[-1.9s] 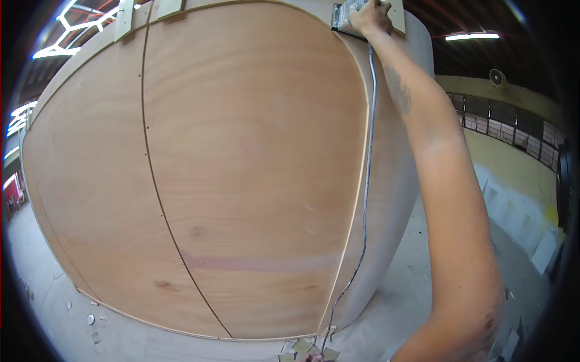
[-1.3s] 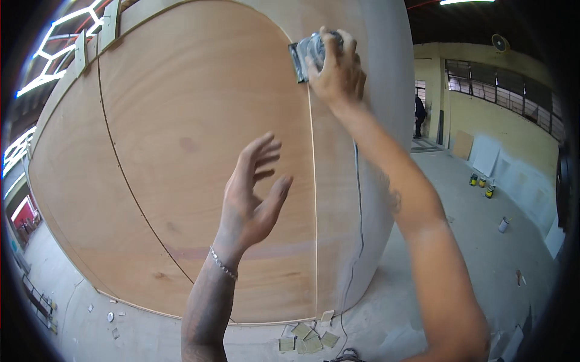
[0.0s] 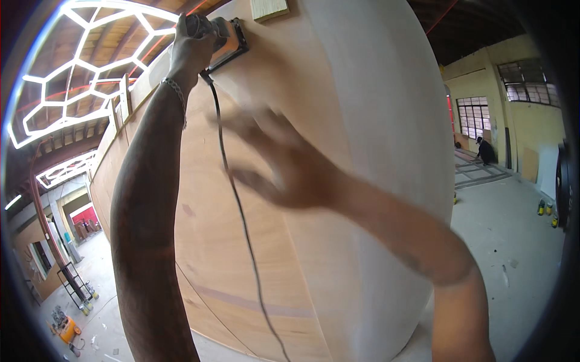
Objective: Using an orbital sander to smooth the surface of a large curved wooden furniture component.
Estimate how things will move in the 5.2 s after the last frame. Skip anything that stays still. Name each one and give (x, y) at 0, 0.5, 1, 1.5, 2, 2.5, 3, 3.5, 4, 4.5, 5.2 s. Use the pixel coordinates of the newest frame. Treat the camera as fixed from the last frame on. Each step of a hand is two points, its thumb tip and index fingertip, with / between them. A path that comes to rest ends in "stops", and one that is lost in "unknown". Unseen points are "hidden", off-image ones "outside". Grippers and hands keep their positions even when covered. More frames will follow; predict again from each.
grey and orange corded orbital sander: (217, 39) (227, 5) (190, 12) (208, 6) (207, 14) (198, 20) (202, 12) (215, 8) (203, 11) (196, 18) (202, 21)
left hand: (215, 35)/(189, 17) (202, 0)/outside outside outside (197, 2)/outside (195, 9)/(186, 11) (199, 4)/outside (193, 8)/(193, 4) outside (196, 17)/(191, 7) (202, 18)/(201, 8)
right hand: (233, 171)/(219, 115) (410, 342)/(406, 339) outside outside outside outside outside outside outside outside outside

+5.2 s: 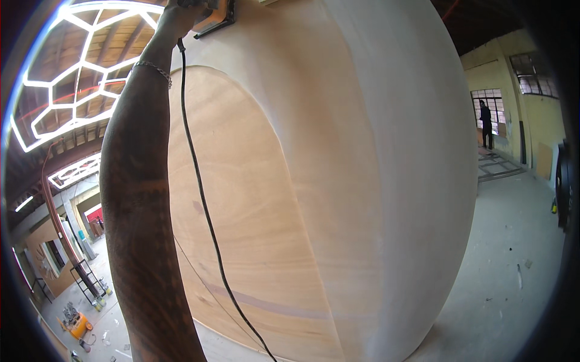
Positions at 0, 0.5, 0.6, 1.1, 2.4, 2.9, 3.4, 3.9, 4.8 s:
grey and orange corded orbital sander: (208, 13) (222, 15) (224, 12) (228, 6) (209, 3) (181, 26) (203, 11) (212, 3) (206, 3)
left hand: (207, 10)/(205, 0) (221, 8)/outside (220, 5)/outside outside outside (186, 15)/(179, 21) (195, 6)/(194, 4) outside (201, 3)/outside

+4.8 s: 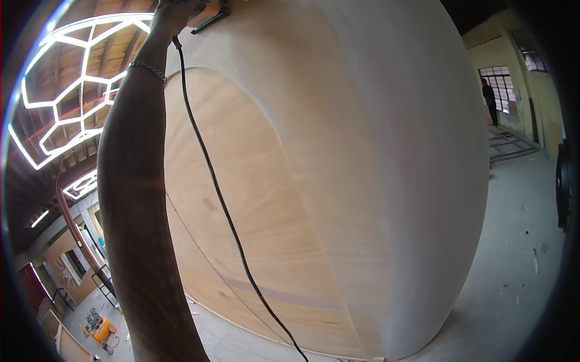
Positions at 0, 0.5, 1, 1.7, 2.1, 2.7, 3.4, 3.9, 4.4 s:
grey and orange corded orbital sander: (201, 11) (205, 26) (209, 26) (212, 13) (182, 28) (206, 19) (215, 38) (256, 112) (250, 67)
left hand: (196, 12)/(197, 4) (200, 25)/(192, 11) (201, 29)/(180, 10) (199, 2)/outside (179, 17)/(173, 19) (195, 7)/outside (210, 38)/(193, 16) (262, 126)/(223, 93) (233, 57)/(211, 34)

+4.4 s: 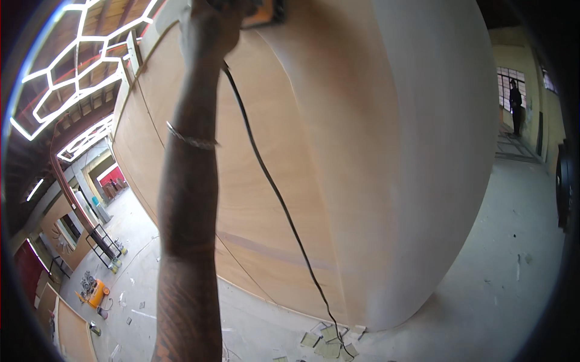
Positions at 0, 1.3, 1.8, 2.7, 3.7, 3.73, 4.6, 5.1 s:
grey and orange corded orbital sander: (256, 11) (331, 236) (335, 186) (262, 46) (323, 194) (314, 190) (199, 83) (190, 136)
left hand: outside (337, 256)/(312, 250) (345, 212)/(313, 191) (262, 57)/(210, 29) (332, 217)/(288, 197) (326, 212)/(280, 194) (193, 83)/(163, 65) (203, 148)/(172, 133)

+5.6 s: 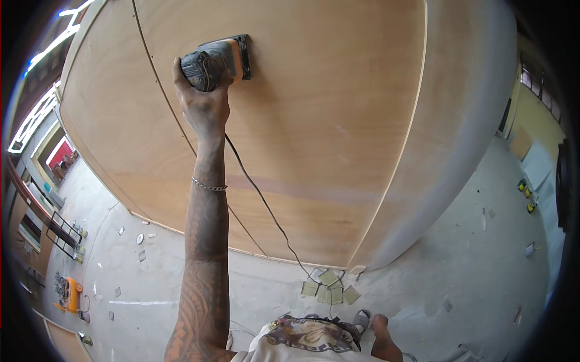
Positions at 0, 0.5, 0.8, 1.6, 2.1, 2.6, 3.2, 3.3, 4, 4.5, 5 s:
grey and orange corded orbital sander: (217, 63) (235, 60) (209, 67) (220, 64) (234, 80) (248, 78) (231, 69) (226, 66) (330, 152) (341, 124) (315, 171)
left hand: (228, 74)/(178, 62) (250, 74)/(201, 51) (226, 77)/(175, 62) (236, 73)/(187, 54) (245, 92)/(197, 74) (262, 94)/(214, 69) (246, 79)/(195, 61) (244, 76)/(192, 60) (335, 173)/(325, 155) (349, 147)/(345, 122) (324, 187)/(301, 178)
right hand: (374, 316)/(372, 317) (366, 329)/(365, 330) (360, 339)/(362, 337) (370, 319)/(368, 319) (369, 313)/(366, 313) (368, 319)/(367, 319) (370, 323)/(368, 324) (371, 322)/(369, 323) (377, 320)/(376, 319) (379, 337)/(376, 338) (386, 327)/(383, 329)

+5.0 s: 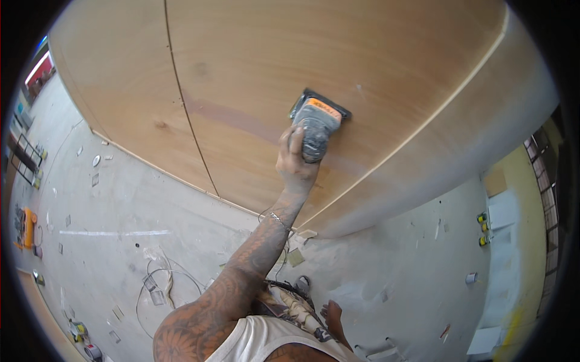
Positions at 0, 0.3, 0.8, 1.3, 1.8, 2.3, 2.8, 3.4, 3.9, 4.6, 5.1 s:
grey and orange corded orbital sander: (316, 124) (237, 118) (234, 130) (286, 93) (308, 143) (325, 246) (394, 272) (408, 261) (420, 232) (446, 220) (461, 209)
left hand: (318, 144)/(300, 127) (252, 130)/(213, 125) (247, 139)/(211, 138) (296, 117)/(263, 90) (312, 162)/(280, 134) (322, 262)/(320, 237) (376, 296)/(397, 281) (400, 289)/(417, 275) (425, 257)/(433, 238) (447, 236)/(452, 225) (463, 221)/(469, 211)
right hand: (330, 302)/(327, 302) (326, 311)/(325, 312) (330, 293)/(328, 293) (325, 293)/(323, 293) (317, 274)/(317, 269) (310, 257)/(333, 255) (389, 285)/(391, 286) (396, 278)/(401, 274) (416, 241)/(421, 240) (445, 228)/(447, 228) (459, 217)/(460, 212)

